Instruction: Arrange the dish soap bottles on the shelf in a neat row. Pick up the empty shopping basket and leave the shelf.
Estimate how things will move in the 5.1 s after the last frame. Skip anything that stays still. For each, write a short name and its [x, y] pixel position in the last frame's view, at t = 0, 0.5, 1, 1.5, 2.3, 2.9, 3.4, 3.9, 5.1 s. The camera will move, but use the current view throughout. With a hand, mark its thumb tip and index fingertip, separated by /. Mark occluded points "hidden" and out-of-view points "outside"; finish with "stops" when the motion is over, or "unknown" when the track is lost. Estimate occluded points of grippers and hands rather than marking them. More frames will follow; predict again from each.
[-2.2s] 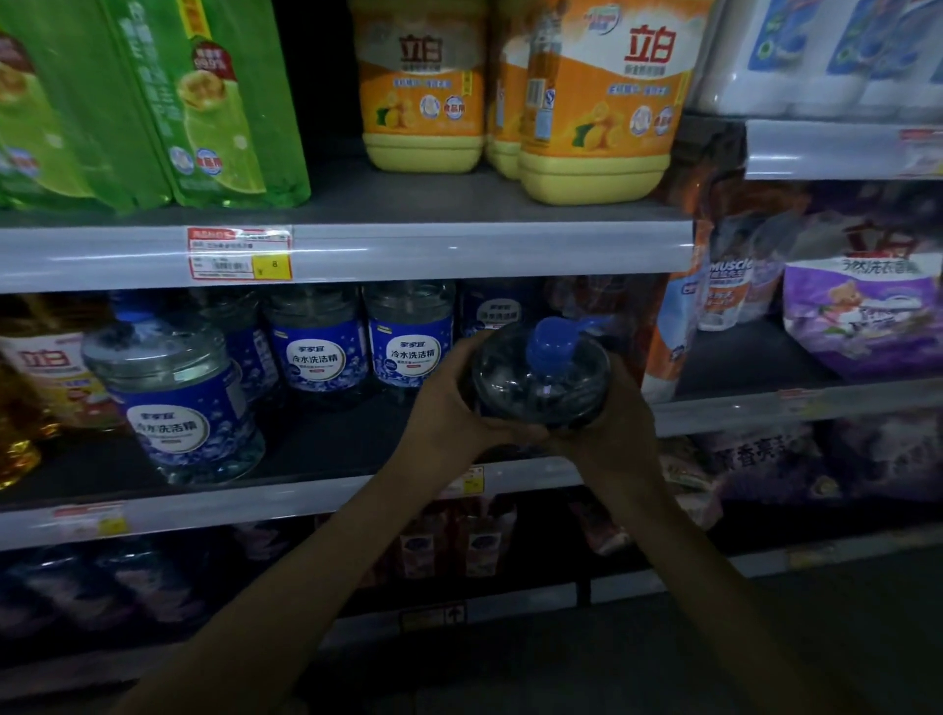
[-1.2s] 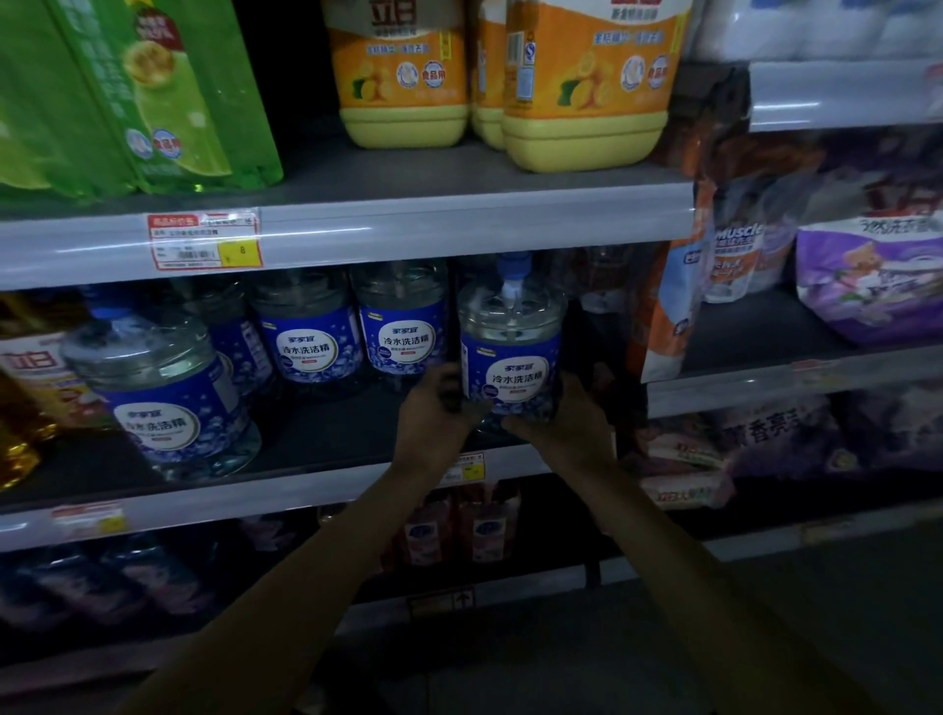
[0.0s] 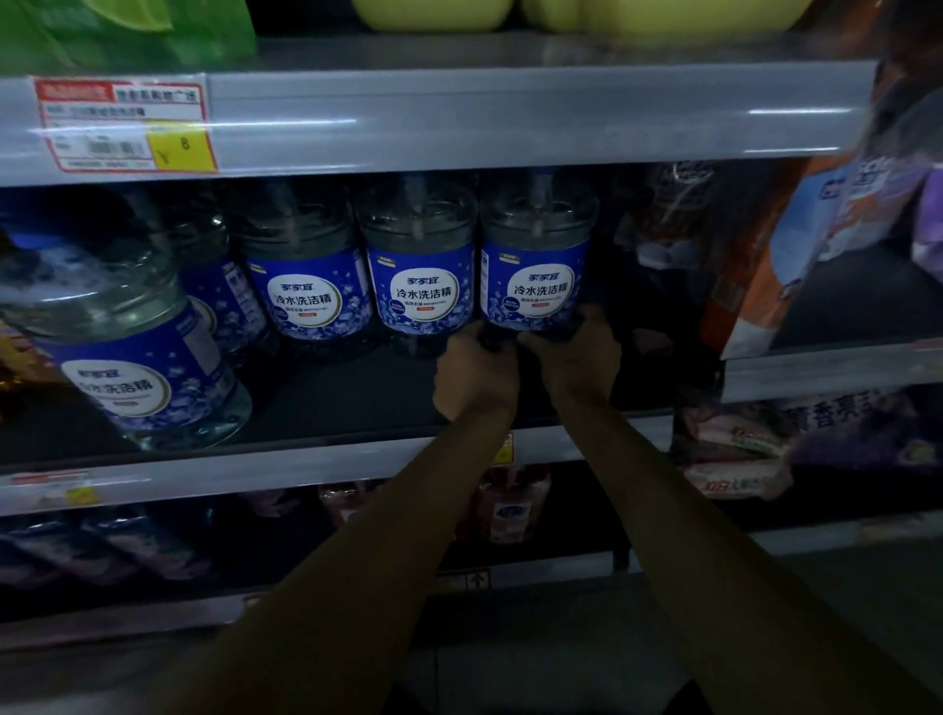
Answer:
clear dish soap bottle with blue label: [125, 354] [125, 354] [125, 354] [125, 354] [125, 354] [125, 354] [125, 354] [105, 352] outside
left hand: [509, 336]/[497, 325] [478, 335]/[464, 324] [427, 318]/[377, 304] [428, 316]/[377, 308] [511, 321]/[479, 295] [391, 340]/[372, 322] [76, 419]/[8, 394] [101, 405]/[54, 366] unknown
right hand: [521, 335]/[570, 312] [523, 332]/[569, 311] [440, 331]/[470, 296] [441, 331]/[468, 296] [525, 327]/[565, 286] [436, 349]/[472, 329] [150, 428]/[222, 360] [124, 416]/[204, 362] unknown

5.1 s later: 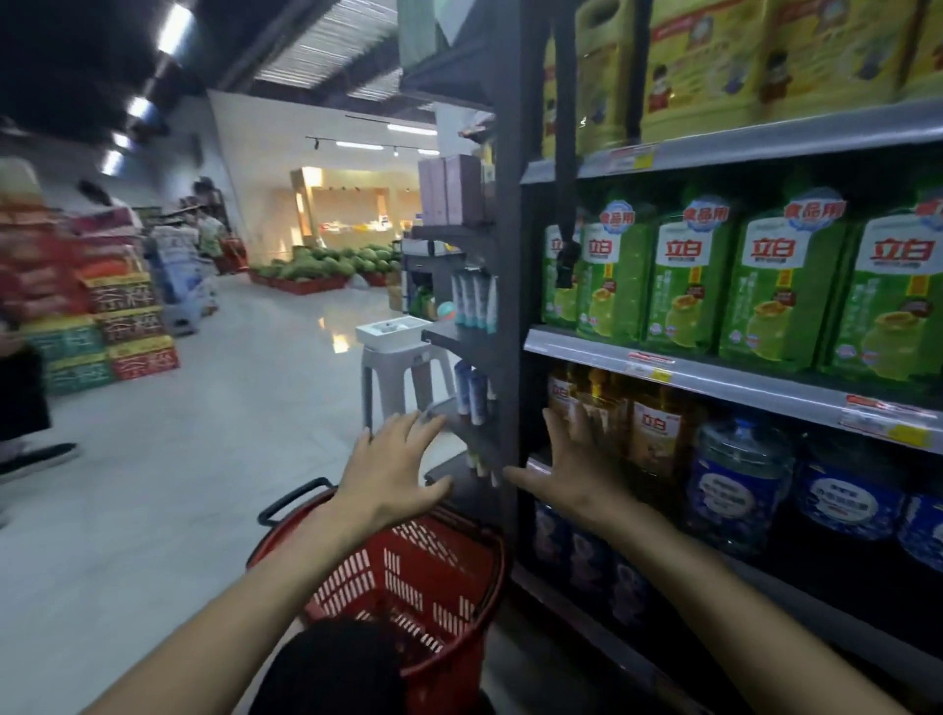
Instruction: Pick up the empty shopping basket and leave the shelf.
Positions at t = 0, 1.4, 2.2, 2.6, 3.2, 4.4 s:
red plastic shopping basket: [395, 590] [405, 710] [308, 487] [245, 331] [229, 273] [257, 252]
left hand: [454, 475]/[443, 412] [307, 530]/[299, 509] [90, 268]/[37, 261] outside [23, 60]/outside [172, 147]/[160, 148]
right hand: [501, 465]/[548, 402] [478, 613]/[519, 573] [374, 248]/[384, 237] [270, 82]/[274, 83] [260, 70]/[261, 67] [280, 143]/[281, 138]

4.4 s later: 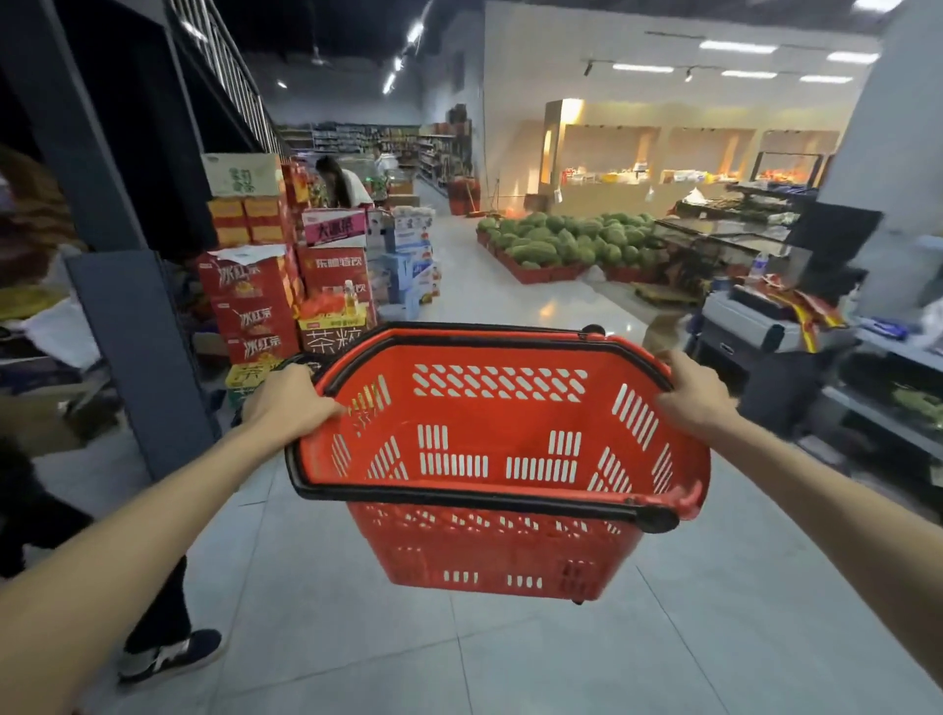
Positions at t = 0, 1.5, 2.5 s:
red plastic shopping basket: [494, 450] [476, 270] [454, 273]
left hand: [352, 412]/[327, 403] [433, 264]/[418, 261] [423, 269]/[411, 270]
right hand: [652, 393]/[652, 359] [520, 255]/[525, 248] [485, 263]/[492, 263]

